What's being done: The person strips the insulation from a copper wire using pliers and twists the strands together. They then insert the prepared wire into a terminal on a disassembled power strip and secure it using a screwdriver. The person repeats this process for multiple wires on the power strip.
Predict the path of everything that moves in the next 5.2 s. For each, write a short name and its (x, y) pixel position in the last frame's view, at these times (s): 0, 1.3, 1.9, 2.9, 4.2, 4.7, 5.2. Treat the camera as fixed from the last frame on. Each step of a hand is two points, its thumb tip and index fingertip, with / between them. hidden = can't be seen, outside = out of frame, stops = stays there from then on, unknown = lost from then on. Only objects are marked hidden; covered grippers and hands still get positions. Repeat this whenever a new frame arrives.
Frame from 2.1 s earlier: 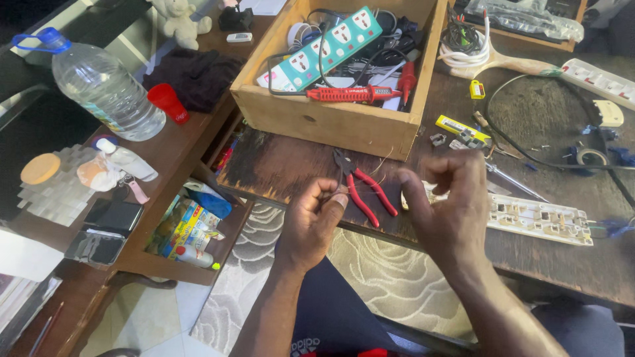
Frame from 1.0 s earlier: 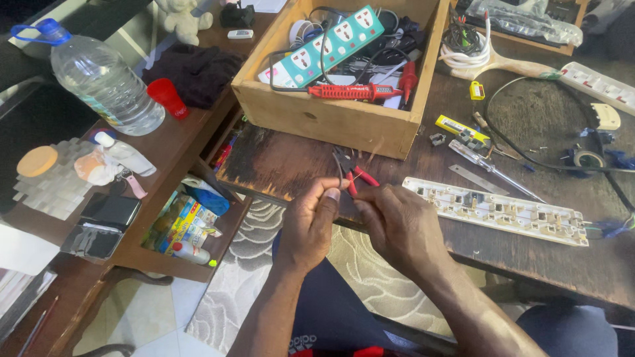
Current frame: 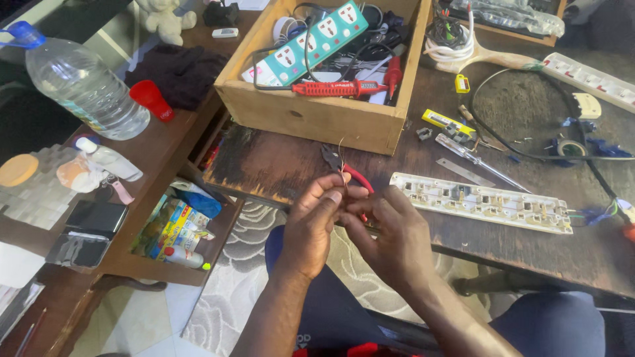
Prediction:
copper wire strands: (344, 182) (326, 178) (333, 200) (322, 195) (346, 204) (353, 203) (339, 194)
left hand: (336, 193)/(348, 181) (323, 189)/(327, 185) (318, 195)/(319, 186) (333, 209)/(338, 206) (337, 210)/(345, 217) (340, 211)/(344, 218) (326, 206)/(332, 212)
right hand: (347, 218)/(358, 208) (344, 212)/(350, 206) (354, 205)/(357, 204) (375, 191)/(378, 188) (367, 208)/(368, 198) (374, 197)/(375, 186) (403, 174)/(400, 156)

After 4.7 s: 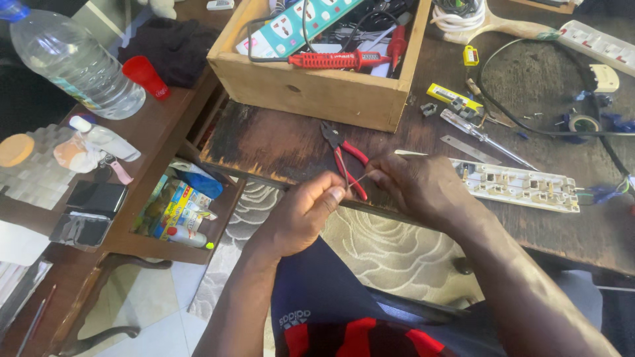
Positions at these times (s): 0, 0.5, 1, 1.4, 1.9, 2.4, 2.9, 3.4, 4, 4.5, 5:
copper wire strands: (352, 183) (338, 174) (336, 182) (343, 181) (343, 175) (324, 166) (340, 174) (337, 165) (364, 181) (344, 176) (344, 175)
left hand: (339, 192)/(343, 199) (325, 186)/(331, 193) (338, 191)/(338, 188) (337, 187)/(343, 182) (328, 186)/(345, 189) (321, 176)/(325, 174) (333, 186)/(336, 180) (327, 169)/(329, 165) (355, 191)/(356, 180) (340, 183)/(339, 183) (331, 178)/(330, 166)
right hand: (374, 177)/(376, 166) (404, 151)/(402, 133) (345, 183)/(354, 175) (351, 181)/(351, 175) (368, 173)/(368, 165) (390, 176)/(389, 148) (352, 174)/(351, 167) (364, 183)/(368, 166) (369, 178)/(359, 211) (354, 184)/(353, 183) (376, 152)/(352, 187)

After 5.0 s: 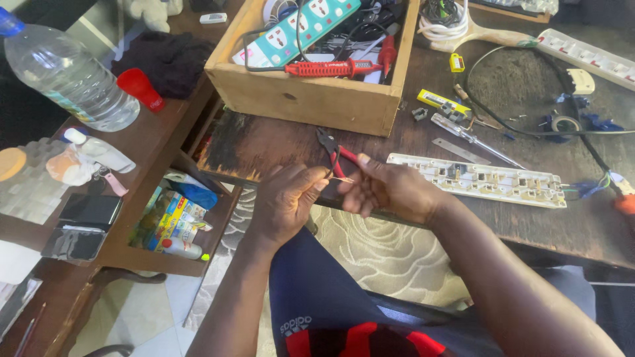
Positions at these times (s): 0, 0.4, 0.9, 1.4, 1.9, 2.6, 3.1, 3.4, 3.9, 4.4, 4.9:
copper wire strands: (339, 178) (332, 179) (328, 178) (339, 169) (358, 193) (369, 156) (367, 168) (376, 166) (370, 180) (373, 178) (367, 177)
left hand: (327, 181)/(325, 169) (326, 187)/(326, 174) (322, 181)/(318, 184) (330, 173)/(330, 163) (338, 183)/(335, 178) (360, 180)/(356, 168) (307, 174)/(327, 197) (349, 200)/(332, 182) (331, 179)/(330, 182) (343, 193)/(342, 178) (313, 173)/(335, 182)
right hand: (369, 155)/(347, 190) (357, 172)/(341, 208) (341, 189)/(341, 175) (346, 174)/(338, 188) (348, 177)/(348, 158) (380, 162)/(365, 161) (366, 176)/(363, 175) (376, 169)/(373, 177) (363, 188)/(364, 185) (372, 182)/(369, 188) (363, 184)/(367, 178)

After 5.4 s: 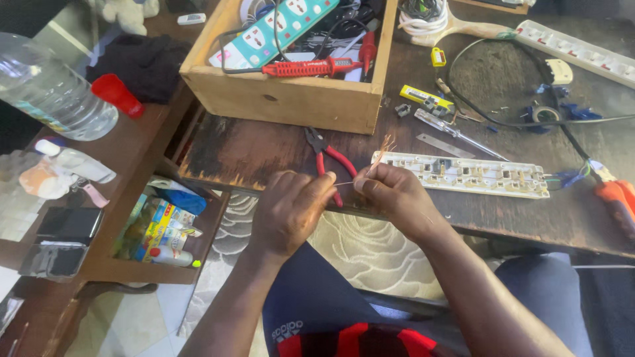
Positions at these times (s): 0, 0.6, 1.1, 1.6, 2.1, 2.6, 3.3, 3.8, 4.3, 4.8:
copper wire strands: (365, 175) (360, 180) (358, 176) (350, 182) (358, 176) (350, 172) (356, 179) (345, 186) (360, 178) (351, 189)
left hand: (336, 193)/(334, 176) (308, 187)/(321, 190) (333, 194)/(330, 186) (273, 184)/(307, 211) (322, 196)/(316, 182) (296, 212)/(302, 206) (321, 205)/(324, 193) (310, 198)/(312, 214) (322, 206)/(300, 190) (328, 207)/(320, 199)
right hand: (363, 183)/(358, 186) (361, 181)/(364, 177) (353, 188)/(350, 192) (348, 189)/(350, 184) (353, 183)/(355, 184) (352, 176)/(350, 175) (358, 179)/(358, 190) (343, 193)/(346, 187) (355, 180)/(353, 186) (347, 192)/(344, 198)

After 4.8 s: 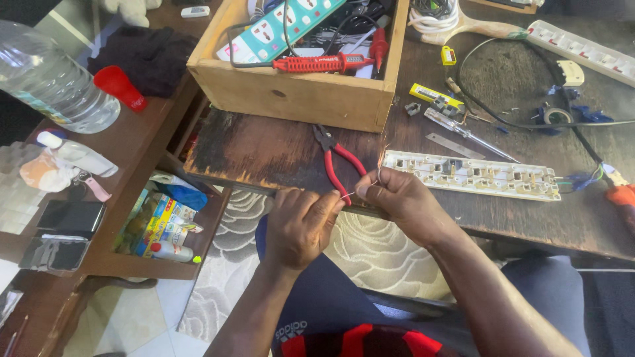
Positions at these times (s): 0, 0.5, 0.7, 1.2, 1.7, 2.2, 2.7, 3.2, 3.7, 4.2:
copper wire strands: (366, 185) (364, 178) (364, 178) (359, 172) (365, 179) (359, 183) (367, 172) (369, 172) (378, 170) (383, 169)
left hand: (344, 203)/(336, 194) (300, 198)/(306, 190) (338, 198)/(330, 177) (303, 179)/(316, 205) (344, 191)/(339, 184) (301, 175)/(333, 197) (353, 190)/(342, 183) (282, 167)/(318, 198) (342, 187)/(336, 178) (274, 181)/(306, 200)
right hand: (362, 189)/(358, 195) (357, 186)/(354, 186) (359, 181)/(355, 183) (364, 175)/(363, 173) (358, 185)/(354, 189) (354, 191)/(352, 187) (371, 175)/(360, 180) (369, 175)/(365, 176) (384, 172)/(380, 177) (382, 174)/(382, 174)

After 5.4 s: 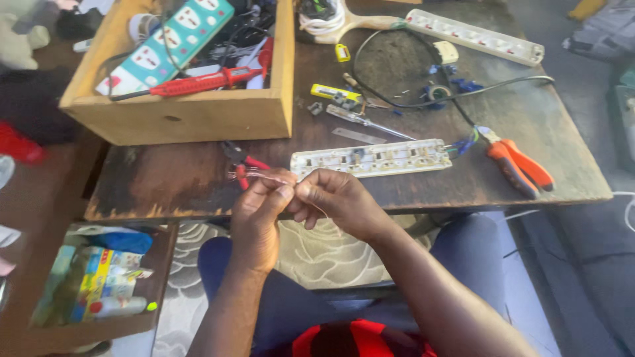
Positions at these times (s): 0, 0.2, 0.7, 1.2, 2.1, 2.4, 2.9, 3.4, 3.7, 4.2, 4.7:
copper wire strands: (290, 182) (290, 176) (273, 170) (246, 171) (209, 173) (218, 169) (228, 169) (236, 167) (240, 162) (257, 156) (278, 136)
orange-handled cutting pliers: (507, 156) (507, 156) (516, 139) (293, 206) (238, 201) (239, 197) (245, 195) (251, 188) (250, 187) (264, 191) (325, 184)
left hand: (283, 191)/(288, 185) (302, 191)/(305, 183) (285, 180)/(286, 167) (244, 180)/(244, 170) (204, 183)/(204, 169) (211, 179)/(211, 168) (220, 177)/(222, 169) (230, 171)/(231, 168) (227, 172)/(227, 168) (217, 163)/(209, 159) (272, 157)/(282, 161)
right hand: (302, 188)/(298, 197) (365, 179)/(366, 178) (506, 141)/(513, 149) (300, 233)/(296, 202) (242, 223)/(252, 189) (245, 221)/(254, 182) (253, 217)/(258, 187) (255, 209)/(265, 181) (252, 204)/(262, 189) (267, 210)/(278, 190) (335, 203)/(329, 157)

